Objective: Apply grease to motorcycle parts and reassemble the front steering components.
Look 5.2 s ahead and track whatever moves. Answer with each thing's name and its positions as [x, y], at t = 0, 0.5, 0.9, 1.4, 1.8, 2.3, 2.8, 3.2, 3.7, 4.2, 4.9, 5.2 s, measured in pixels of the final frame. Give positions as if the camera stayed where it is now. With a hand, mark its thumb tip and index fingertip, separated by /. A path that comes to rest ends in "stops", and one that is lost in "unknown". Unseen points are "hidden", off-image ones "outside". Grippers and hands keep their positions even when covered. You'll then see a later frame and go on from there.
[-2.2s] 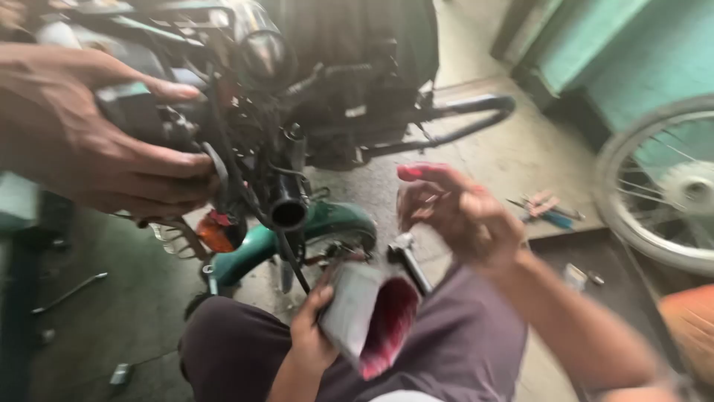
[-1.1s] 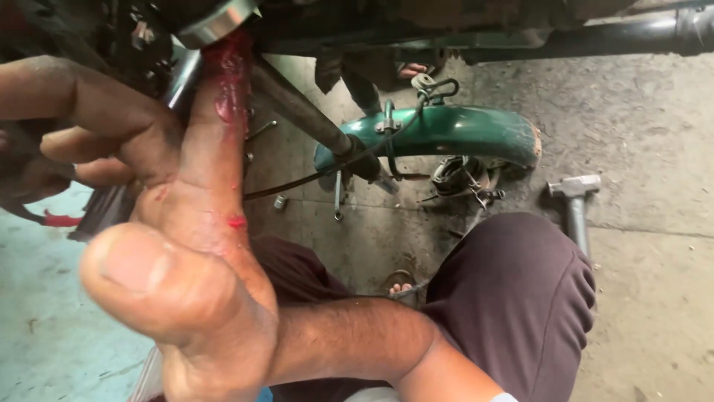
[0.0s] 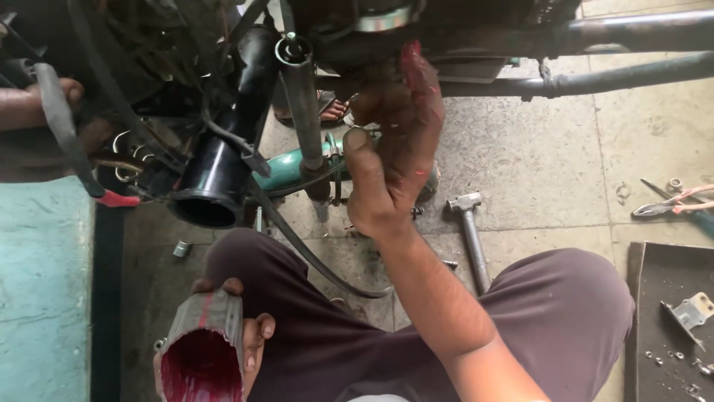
grey cut-open plastic container of red grease: [203, 348] [203, 342] [219, 324] [190, 325] [257, 333] [388, 349] [460, 308] [468, 294] [477, 276] [468, 266] [479, 299] [465, 311]
left hand: [164, 347]/[207, 283] [157, 347]/[202, 282] [178, 328]/[220, 271] [159, 347]/[187, 281] unknown
right hand: [355, 128]/[403, 66] [410, 100]/[411, 39] [391, 122]/[433, 50] [373, 89]/outside [401, 82]/outside [551, 363]/[536, 358] [523, 389]/[533, 326] outside/[474, 339] [533, 394]/[639, 347] [490, 370]/[531, 351] [480, 329]/[486, 301] [470, 361]/[478, 339]

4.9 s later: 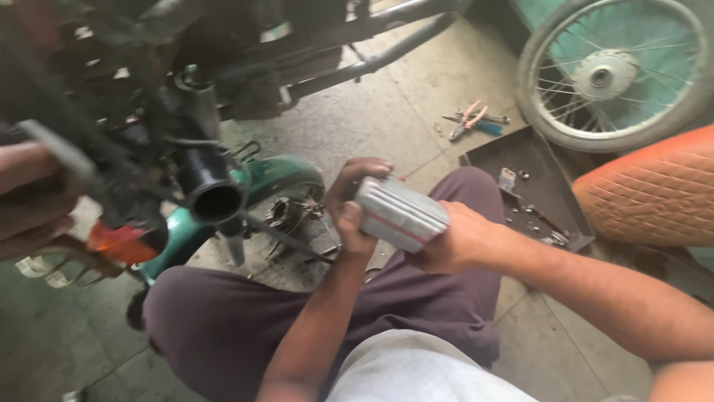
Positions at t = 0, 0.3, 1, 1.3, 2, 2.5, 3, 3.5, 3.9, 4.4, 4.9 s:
grey cut-open plastic container of red grease: [403, 214] [400, 226] [335, 230] [314, 266] [344, 290] [295, 274] [309, 269] [302, 268] [306, 276] [301, 261] [308, 260]
left hand: [349, 207]/[380, 170] [347, 218]/[382, 178] [269, 237]/[305, 199] [253, 270]/[278, 234] [277, 293]/[287, 273] [248, 267]/[270, 234] [253, 269]/[272, 234] [251, 273]/[263, 236] [260, 288]/[255, 255] [259, 271]/[265, 243] [266, 267]/[274, 239]
right hand: [411, 252]/[404, 231] [418, 275]/[414, 259] [485, 216]/[421, 180] [395, 159]/[324, 118] [390, 65]/[353, 66] [414, 80]/[397, 89] [312, 104]/[310, 35] [371, 96]/[305, 61] [393, 62]/[298, 53] [397, 42]/[284, 29] [387, 40]/[276, 22]

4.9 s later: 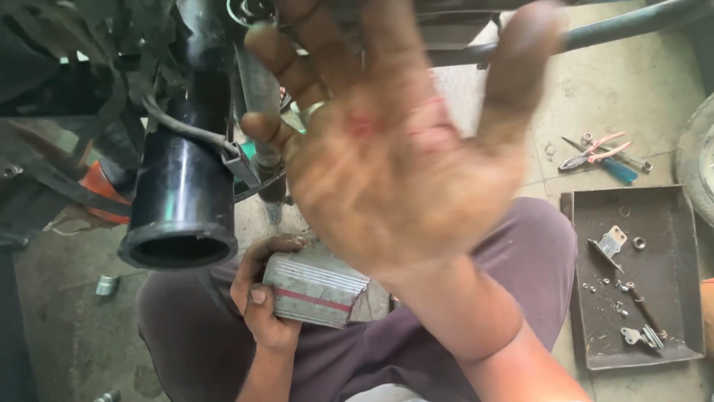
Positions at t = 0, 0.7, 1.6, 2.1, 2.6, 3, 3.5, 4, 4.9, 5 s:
grey cut-open plastic container of red grease: [315, 289] [296, 358] [231, 323] [228, 320] [235, 331] [229, 335] [279, 321] [356, 254] [372, 264] [371, 262]
left hand: [255, 289]/[288, 243] [228, 368]/[274, 304] [185, 323]/[246, 291] [192, 321]/[242, 294] [238, 305]/[244, 301] [195, 344]/[240, 309] [235, 308]/[282, 270] [289, 210]/[339, 209] [330, 221]/[351, 210] [331, 219]/[352, 212]
right hand: [543, 37]/outside [249, 111]/[372, 32] [219, 104]/[336, 41] [237, 85]/outside [246, 73]/outside [273, 97]/[316, 5] [257, 122]/[276, 38] [421, 331]/[398, 294] [405, 277]/[404, 272] [397, 278]/[389, 266]

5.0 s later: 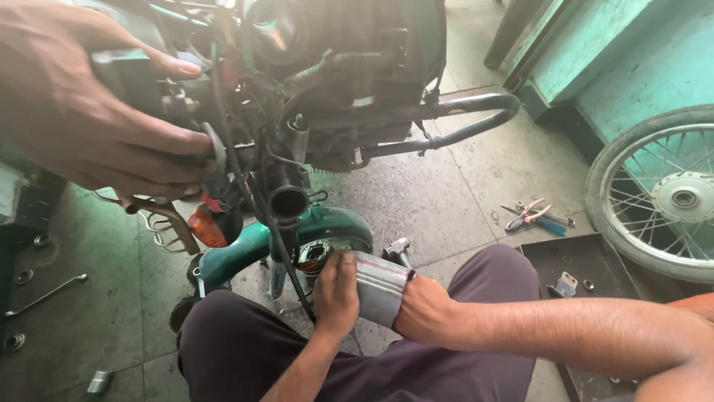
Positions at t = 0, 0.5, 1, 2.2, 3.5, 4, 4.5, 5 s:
grey cut-open plastic container of red grease: [377, 288] [369, 283] [337, 285] [305, 311] hidden hidden hidden [285, 310]
left hand: [346, 254]/[358, 255] [323, 250]/[351, 262] [284, 264]/[313, 256] [251, 289]/[283, 272] unknown
right hand: [397, 312]/[390, 304] [410, 322]/[411, 304] [405, 178]/[386, 133] [306, 155]/[345, 105] [345, 137]/[369, 95] [324, 147]/[350, 89] [355, 176]/[376, 121] [363, 134]/[383, 95]

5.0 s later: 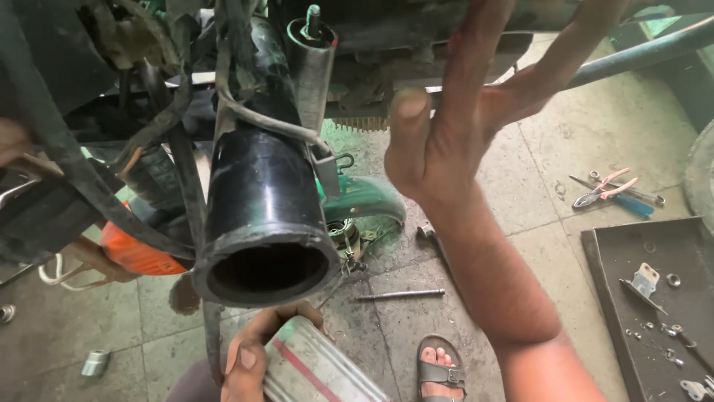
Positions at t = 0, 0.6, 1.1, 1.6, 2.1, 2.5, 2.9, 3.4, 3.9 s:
grey cut-open plastic container of red grease: [316, 366] [259, 387] [248, 386] [250, 383] [247, 384] [257, 372] [272, 386] [285, 397] [335, 332]
left hand: [256, 345]/[309, 319] [216, 357]/[277, 352] [179, 369]/[266, 356] [181, 379]/[271, 360] [181, 377]/[267, 359] [195, 371]/[276, 344] [192, 358]/[265, 325] [212, 360]/[289, 332] [256, 295]/[312, 273]
right hand: [476, 96]/[532, 10] [446, 182]/[517, 96] [359, 165]/[417, 93] [328, 296]/[366, 249] [295, 124]/[368, 43] [276, 98]/[358, 4] [428, 179]/[418, 109] [713, 64]/[441, 7] [556, 233]/[512, 203]

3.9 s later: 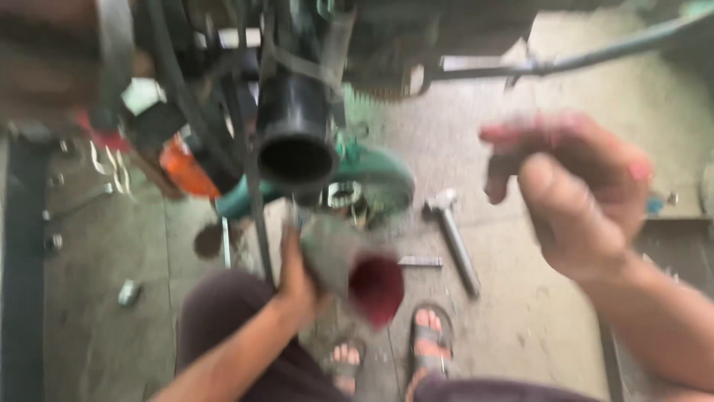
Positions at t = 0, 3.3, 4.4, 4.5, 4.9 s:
grey cut-open plastic container of red grease: [351, 268] hidden [368, 239] stops
right hand: [547, 169]/[515, 147] [436, 285]/[438, 263] [597, 83]/outside [609, 68]/outside outside

